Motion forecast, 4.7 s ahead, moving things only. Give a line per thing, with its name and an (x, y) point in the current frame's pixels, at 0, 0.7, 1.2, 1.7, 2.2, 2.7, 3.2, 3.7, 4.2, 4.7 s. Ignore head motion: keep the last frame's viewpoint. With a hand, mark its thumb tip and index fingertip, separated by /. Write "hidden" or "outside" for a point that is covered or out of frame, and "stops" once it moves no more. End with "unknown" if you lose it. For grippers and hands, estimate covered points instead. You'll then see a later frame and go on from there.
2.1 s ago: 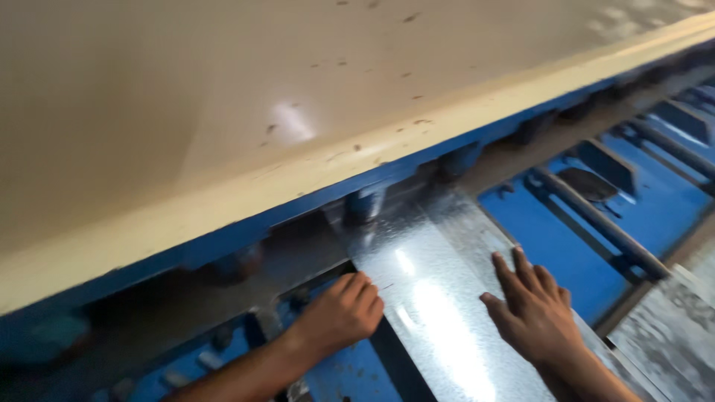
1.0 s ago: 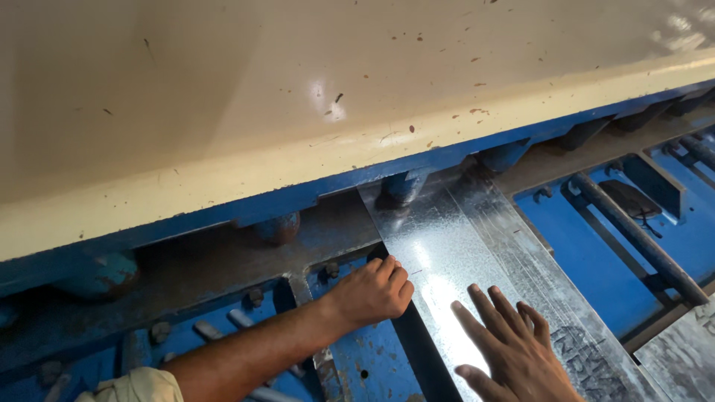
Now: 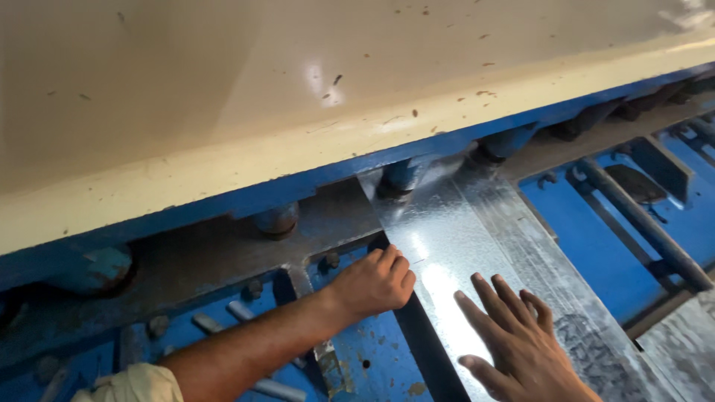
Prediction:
galvanized steel sheet: (497, 285) (504, 318) (498, 304) (495, 297) (496, 297) (494, 293) (495, 300) (511, 312) (511, 314) (498, 304)
left hand: (394, 274)/(392, 272) (440, 360)/(438, 341) (395, 274)/(407, 255) (396, 248)/(397, 235) (397, 249)/(396, 238) (397, 253)/(394, 241) (397, 244)/(397, 237) (392, 250)/(394, 235) (394, 249)/(394, 236) (398, 254)/(395, 238)
right hand: (466, 358)/(459, 293) (589, 323)/(605, 275) (555, 241)/(575, 212) (540, 239)/(542, 221) stops

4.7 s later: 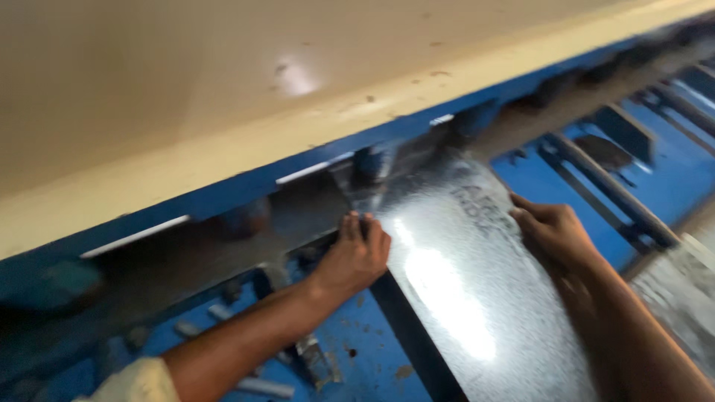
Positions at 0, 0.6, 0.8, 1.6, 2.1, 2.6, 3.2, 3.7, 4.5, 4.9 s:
galvanized steel sheet: (475, 279) (471, 273) (470, 275) (479, 291) (501, 306) (514, 319) (463, 259) (477, 281) (482, 264) (468, 258)
left hand: (373, 241)/(369, 224) (367, 235)/(368, 221) (367, 238)/(369, 220) (361, 241)/(368, 221) (359, 236)/(366, 218) (366, 234)/(373, 216) (353, 245)/(354, 228) (360, 250)/(363, 232) (403, 305)/(404, 285) (413, 304)/(407, 289)
right hand: (513, 214)/(512, 198) (511, 215)/(509, 200) (511, 215)/(511, 203) (510, 214)/(509, 203) (549, 223)/(562, 209) (515, 234)/(532, 210) (513, 187)/(534, 150) (506, 227)/(532, 182) (590, 282)/(620, 223) (556, 275)/(575, 232)

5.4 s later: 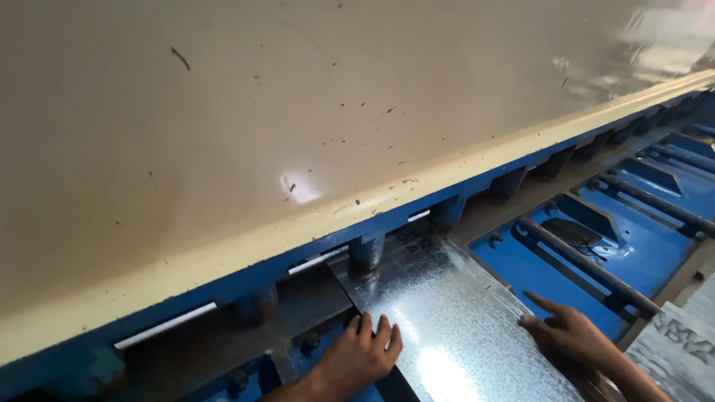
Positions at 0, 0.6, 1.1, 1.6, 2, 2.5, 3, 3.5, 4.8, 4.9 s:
galvanized steel sheet: (458, 329) (468, 339) (470, 342) (478, 345) (478, 351) (480, 357) (483, 360) (482, 361) (466, 356) (467, 351)
left hand: (379, 349)/(390, 323) (378, 327)/(388, 303) (377, 321)/(385, 297) (377, 323)/(385, 297) (376, 321)/(384, 297) stops

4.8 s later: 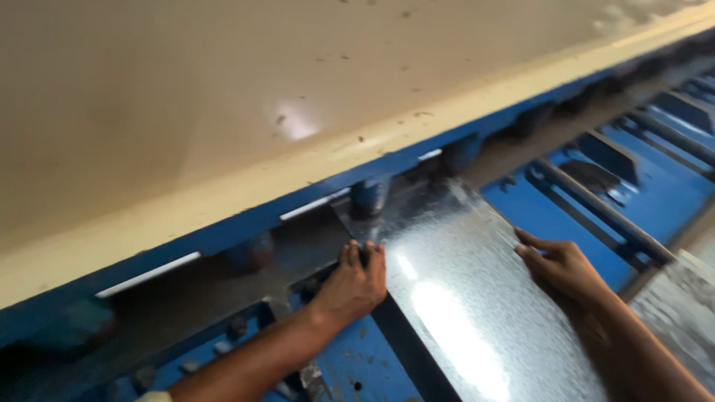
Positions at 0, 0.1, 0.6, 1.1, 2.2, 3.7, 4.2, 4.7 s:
galvanized steel sheet: (464, 301) (465, 297) (469, 295) (469, 297) (468, 302) (451, 280) (460, 278) (452, 281)
left hand: (373, 269)/(375, 244) (372, 269)/(374, 244) (371, 265)/(376, 244) (371, 266)/(376, 244) (370, 267)/(375, 245) (365, 295)/(375, 266) stops
right hand: (517, 249)/(519, 235) (516, 249)/(517, 234) (523, 249)/(522, 234) (523, 250)/(521, 235) (520, 252)/(520, 236) (493, 256)/(511, 225) (504, 258)/(519, 228) (497, 257)/(513, 226)

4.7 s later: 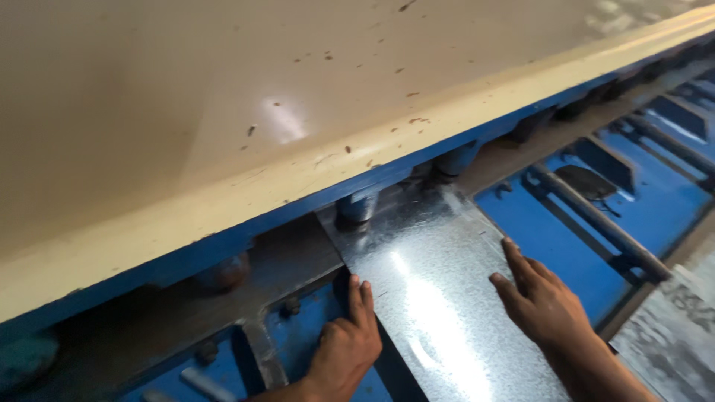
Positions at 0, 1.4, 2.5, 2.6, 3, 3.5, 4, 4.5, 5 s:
galvanized steel sheet: (447, 301) (463, 305) (454, 311) (453, 315) (456, 317) (461, 316) (461, 321) (451, 309) (457, 307)
left hand: (352, 317)/(363, 285) (351, 316)/(362, 285) (348, 295)/(359, 266) (345, 289)/(355, 262) (347, 286)/(356, 259) stops
right hand: (496, 276)/(513, 241) (524, 289)/(544, 251) (538, 313)/(546, 282) (534, 306)/(541, 276) (533, 302)/(536, 274) (528, 299)/(533, 277) (529, 302)/(535, 284) (523, 299)/(531, 286) (531, 300)/(540, 278)

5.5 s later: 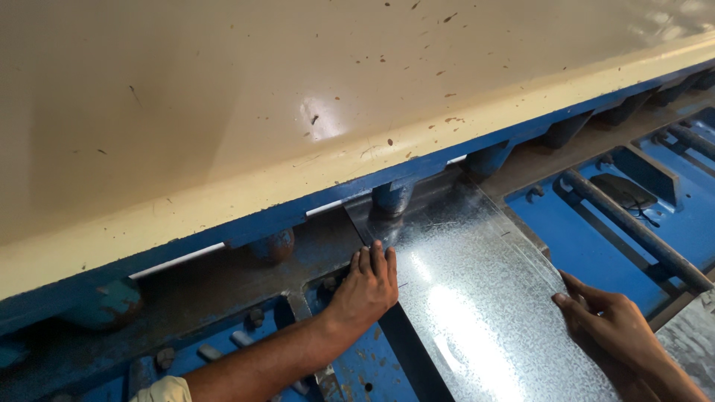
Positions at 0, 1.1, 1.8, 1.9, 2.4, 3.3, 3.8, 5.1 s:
galvanized steel sheet: (483, 301) (482, 303) (486, 306) (485, 307) (486, 307) (495, 322) (498, 322) (491, 316)
left hand: (375, 268)/(387, 246) (378, 269)/(387, 246) (380, 271)/(390, 248) (376, 270)/(389, 248) (387, 296)/(398, 273) (402, 317)/(407, 299) (418, 347)/(414, 336) (377, 272)/(383, 257)
right hand: (559, 299)/(569, 281) (558, 298)/(568, 280) (559, 298)/(565, 283) (559, 298)/(566, 279) (553, 297)/(562, 282) (561, 301)/(581, 263) (577, 320)/(596, 271) (585, 333)/(589, 311)

